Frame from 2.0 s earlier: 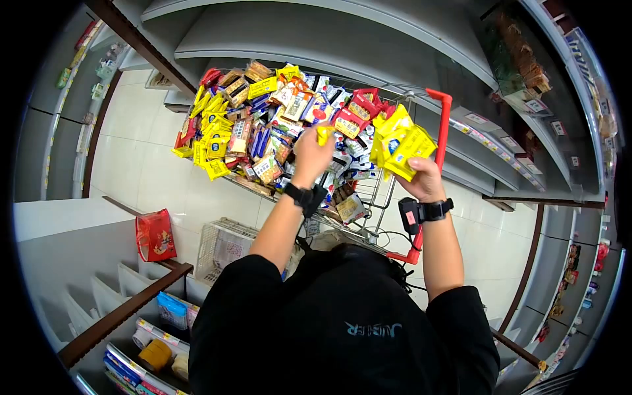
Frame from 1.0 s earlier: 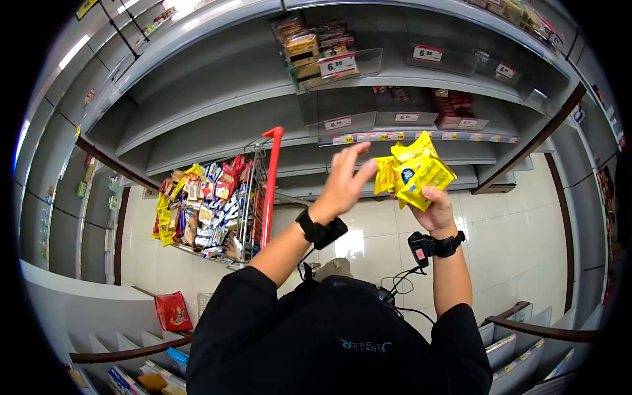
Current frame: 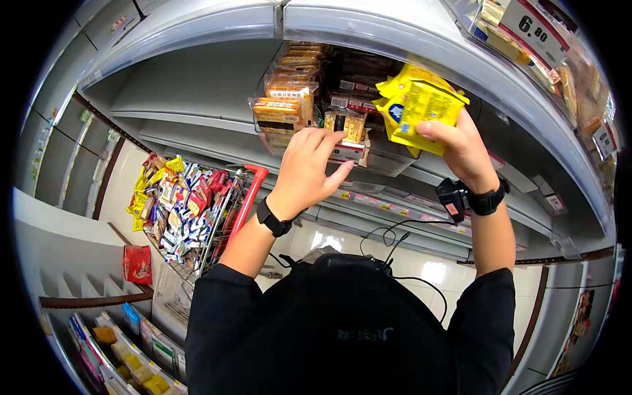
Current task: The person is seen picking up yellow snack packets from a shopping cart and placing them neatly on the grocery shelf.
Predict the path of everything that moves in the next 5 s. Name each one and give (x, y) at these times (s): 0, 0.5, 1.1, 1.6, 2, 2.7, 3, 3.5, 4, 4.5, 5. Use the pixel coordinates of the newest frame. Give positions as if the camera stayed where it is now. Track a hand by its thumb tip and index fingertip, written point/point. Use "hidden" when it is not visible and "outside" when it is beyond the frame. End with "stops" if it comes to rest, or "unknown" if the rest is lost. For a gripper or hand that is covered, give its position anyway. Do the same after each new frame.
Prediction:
bunch of yellow snack packets: (420, 109) (352, 104) (353, 107) (361, 98) (362, 101) (381, 89) (377, 72) (350, 54) (356, 56) stops
yellow snack packet: hidden hidden (360, 137) (365, 130) (362, 134) (347, 120) (342, 121) (344, 126) (342, 126) (335, 129) (332, 134)
left hand: (346, 161)/(343, 132) (353, 136)/(347, 78) (350, 145)/(345, 124) (355, 145)/(351, 110) (355, 145)/(361, 115) (353, 134)/(339, 101) (345, 134)/(337, 101) (345, 140)/(338, 105) (342, 140)/(336, 105) (336, 145)/(330, 109) (332, 147)/(324, 113)
right hand: (422, 121)/(415, 91) (354, 131)/(352, 71) (345, 102)/(354, 80) (371, 80)/(380, 62) (365, 98)/(366, 67) (376, 99)/(379, 70) (383, 63)/(386, 50) (358, 47)/(363, 30) (357, 38)/(368, 21) (354, 32)/(365, 15) (356, 29)/(367, 13)

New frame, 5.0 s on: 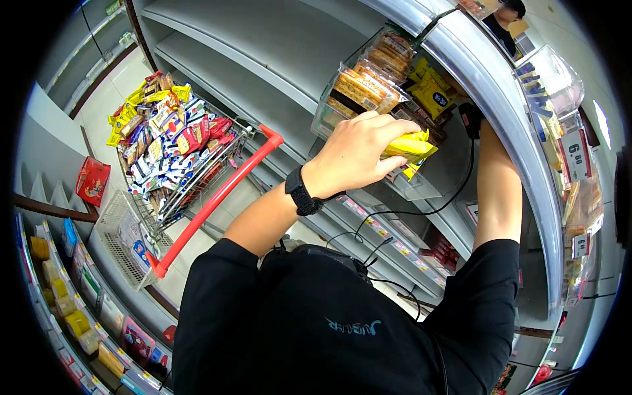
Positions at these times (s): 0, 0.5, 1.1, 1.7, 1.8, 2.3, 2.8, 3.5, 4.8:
bunch of yellow snack packets: (431, 89) (423, 96) (427, 78) (428, 69) (428, 67) (435, 72) (428, 77) (433, 84) (441, 85)
yellow snack packet: (411, 147) (414, 150) (420, 155) (406, 149) (406, 147) (414, 147) (411, 137) hidden (432, 124)
left hand: (403, 158)/(415, 127) (405, 162)/(417, 130) (413, 166)/(426, 135) (398, 159)/(410, 129) (398, 158)/(409, 127) (406, 159)/(420, 127) (405, 150)/(416, 115) (420, 158)/(430, 144) (432, 132)/(435, 105)
right hand: (445, 66)/(457, 58) (452, 70)/(465, 63) (426, 74)/(440, 56) (435, 70)/(449, 57) (422, 88)/(431, 77) (435, 87)/(449, 58) (434, 78)/(450, 45) (439, 82)/(444, 73) (439, 122)/(437, 111)

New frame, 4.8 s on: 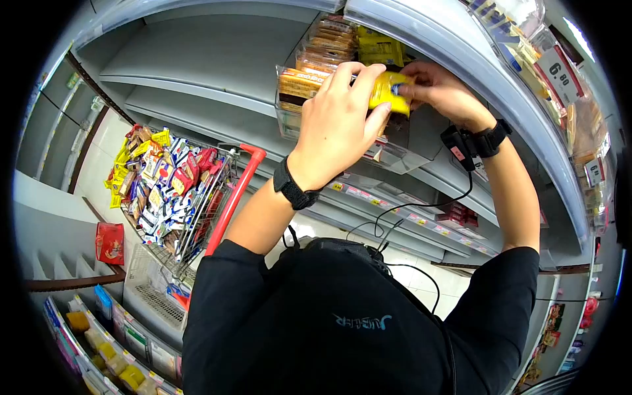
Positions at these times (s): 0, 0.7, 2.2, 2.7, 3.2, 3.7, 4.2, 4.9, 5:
bunch of yellow snack packets: (379, 49) (362, 44) hidden hidden hidden hidden hidden hidden hidden
yellow snack packet: (390, 92) (379, 65) hidden hidden hidden hidden hidden hidden hidden
left hand: (388, 102)/(381, 72) (333, 147)/(326, 134) (108, 308)/(105, 304) (100, 249)/(94, 241) (117, 199)/(110, 176) (121, 200)/(113, 174) (111, 200)/(111, 196) (119, 197)/(112, 168) (120, 196)/(112, 166)
right hand: (399, 87)/(397, 76) (374, 54)/(382, 40) (109, 270)/(105, 248) (108, 240)/(106, 215) (96, 209)/(104, 185) (99, 188)/(109, 167) (117, 191)/(128, 175) (138, 198)/(148, 189) (135, 197)/(144, 187)

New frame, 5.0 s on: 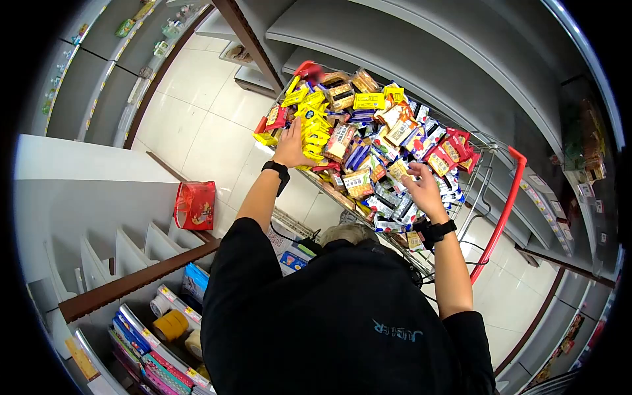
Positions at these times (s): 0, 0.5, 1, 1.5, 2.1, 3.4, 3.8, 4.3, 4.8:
large stack of yellow snack packets: (314, 128) (319, 138) (420, 147) (544, 304) (573, 294) (597, 174) stops
left hand: (314, 161)/(297, 114) (317, 162)/(310, 119) (423, 192)/(420, 104) (524, 338)/(555, 285) (563, 317)/(587, 285) (590, 187)/(608, 163) (594, 181)/(607, 160) (593, 187)/(601, 173) (593, 184)/(598, 176)
right hand: (402, 176)/(410, 163) (413, 181)/(421, 165) (458, 224)/(490, 170) (524, 335)/(563, 304) (560, 317)/(582, 288) (596, 190)/(607, 158) (598, 187)/(605, 164) (595, 187)/(595, 184) (602, 171)/(599, 150)

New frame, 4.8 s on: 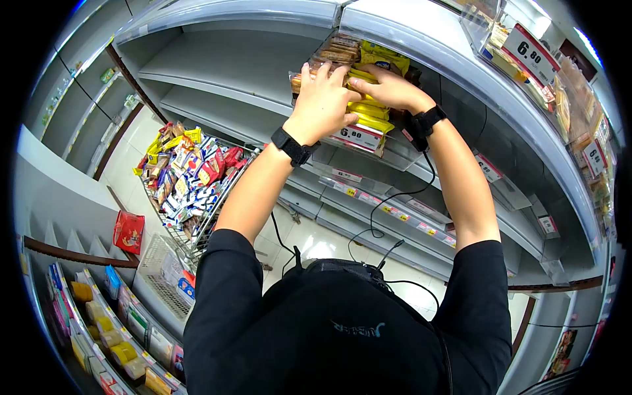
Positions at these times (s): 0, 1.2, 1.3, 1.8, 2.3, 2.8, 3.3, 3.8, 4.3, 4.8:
small stack of yellow snack packets: (155, 154) (155, 154) (155, 154) (155, 154) (155, 154) (155, 154) (155, 154) (157, 149) (136, 160) (137, 216)
left hand: (352, 114)/(356, 94) (230, 250)/(215, 240) (206, 274)/(193, 266) (141, 315)/(134, 310) (123, 272)/(118, 267) (124, 202)/(122, 196) (149, 161)/(144, 149) (156, 159)/(155, 140) (136, 168)/(134, 150) (140, 239)/(141, 200)
right hand: (350, 81)/(356, 66) (273, 246)/(270, 225) (243, 268)/(238, 249) (134, 292)/(134, 281) (110, 241)/(111, 232) (124, 198)/(128, 190) (149, 193)/(156, 187) (153, 199)/(159, 193) (139, 189)/(151, 176) (118, 226)/(142, 200)

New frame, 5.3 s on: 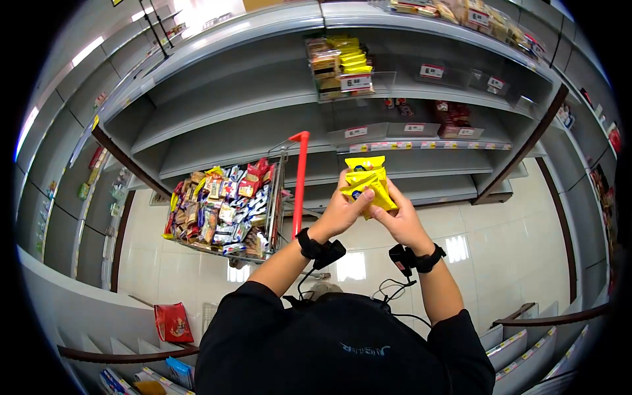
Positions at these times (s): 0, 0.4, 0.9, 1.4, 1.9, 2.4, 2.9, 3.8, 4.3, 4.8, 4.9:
small stack of yellow snack packets: (367, 184) (395, 131) (395, 85) (394, 63) (385, 62) (379, 72) (387, 62) (387, 75) (383, 82) stops
left hand: (372, 189)/(363, 166) (402, 139)/(391, 106) (393, 95)/(382, 70) (394, 67)/(390, 54) (379, 60)/(380, 47) (368, 51)/(358, 36) (382, 58)/(382, 50) (382, 64)/(374, 63) (387, 72)/(377, 72) (385, 66)/(371, 67) (386, 67)/(372, 70)
right hand: (370, 208)/(379, 171) (398, 148)/(405, 116) (401, 94)/(400, 74) (393, 61)/(391, 48) (387, 57)/(384, 52) (386, 64)/(382, 63) (387, 59)/(385, 51) (390, 56)/(390, 48) (392, 58)/(393, 52) stops

